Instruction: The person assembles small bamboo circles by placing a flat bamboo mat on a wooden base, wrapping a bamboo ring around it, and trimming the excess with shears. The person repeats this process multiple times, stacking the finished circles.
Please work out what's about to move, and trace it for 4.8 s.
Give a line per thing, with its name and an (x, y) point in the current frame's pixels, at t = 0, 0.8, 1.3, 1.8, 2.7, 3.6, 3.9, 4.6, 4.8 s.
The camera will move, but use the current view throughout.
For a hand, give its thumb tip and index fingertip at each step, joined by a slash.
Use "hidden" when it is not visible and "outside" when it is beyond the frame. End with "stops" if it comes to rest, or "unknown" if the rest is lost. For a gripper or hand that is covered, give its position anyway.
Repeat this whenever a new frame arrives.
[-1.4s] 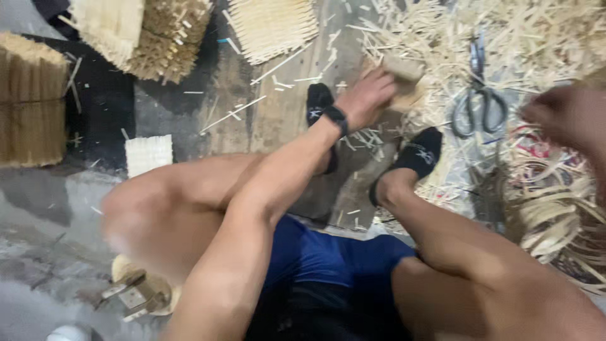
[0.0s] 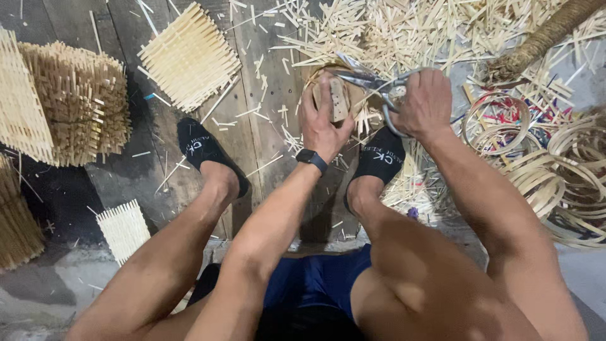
metal shears: (383, 86) (376, 84) (383, 85) (379, 84) (383, 86) (433, 59) stops
round wooden base with block foot: (329, 98) (332, 101) (322, 99) (325, 99) (326, 102) (332, 103) (352, 107) (357, 90) (355, 90)
round woven bamboo circle: (328, 95) (329, 101) (321, 99) (325, 97) (324, 100) (332, 101) (342, 97) (361, 88) (359, 89)
left hand: (354, 109)/(324, 73) (331, 119)/(332, 85) (332, 121)/(331, 86) (337, 122)/(323, 84) (322, 125)/(337, 86) (330, 116)/(332, 75) (356, 49)/(346, 50) (336, 90)/(343, 100) (346, 108)/(340, 105)
right hand: (396, 102)/(419, 93) (392, 95)/(416, 82) (396, 98)/(415, 86) (401, 96)/(414, 85) (396, 95)/(420, 79) (424, 88)/(449, 83) (412, 88)/(423, 85) (395, 92)/(387, 93) (392, 92)/(388, 93)

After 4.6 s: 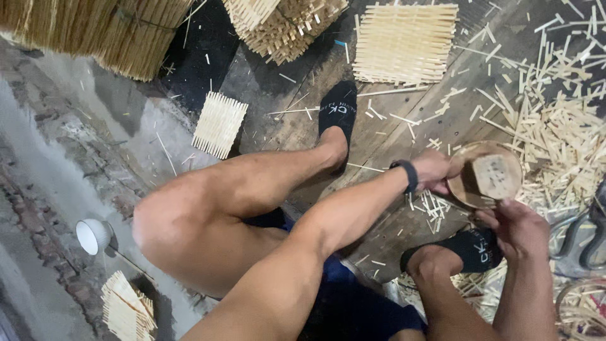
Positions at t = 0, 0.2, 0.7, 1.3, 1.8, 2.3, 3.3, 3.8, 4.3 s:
round wooden base with block foot: (487, 175) (483, 174) (482, 174) (492, 198) (505, 215) (463, 178) (457, 156) hidden hidden
round woven bamboo circle: (485, 175) (482, 174) (479, 173) (499, 180) outside hidden hidden hidden hidden
square woven bamboo mat: (404, 44) (404, 44) (404, 44) (404, 44) (404, 44) (404, 44) (410, 42) (473, 163) (468, 162)
left hand: (471, 161)/(464, 172) (463, 181)/(457, 173) (463, 180)/(446, 152) (517, 170)/(524, 156) (500, 15)/(509, 27) (464, 158)/(461, 139) (382, 57)/(380, 52) (425, 189)/(438, 186) (417, 140)/(414, 133)
right hand: (507, 202)/(498, 196) (503, 200)/(498, 197) (487, 201)/(484, 203) (502, 196)/(498, 188) (525, 226)/(514, 209) (493, 187)/(480, 179) (516, 191)/(495, 184) (500, 181)/(494, 180) (482, 180)/(488, 178)

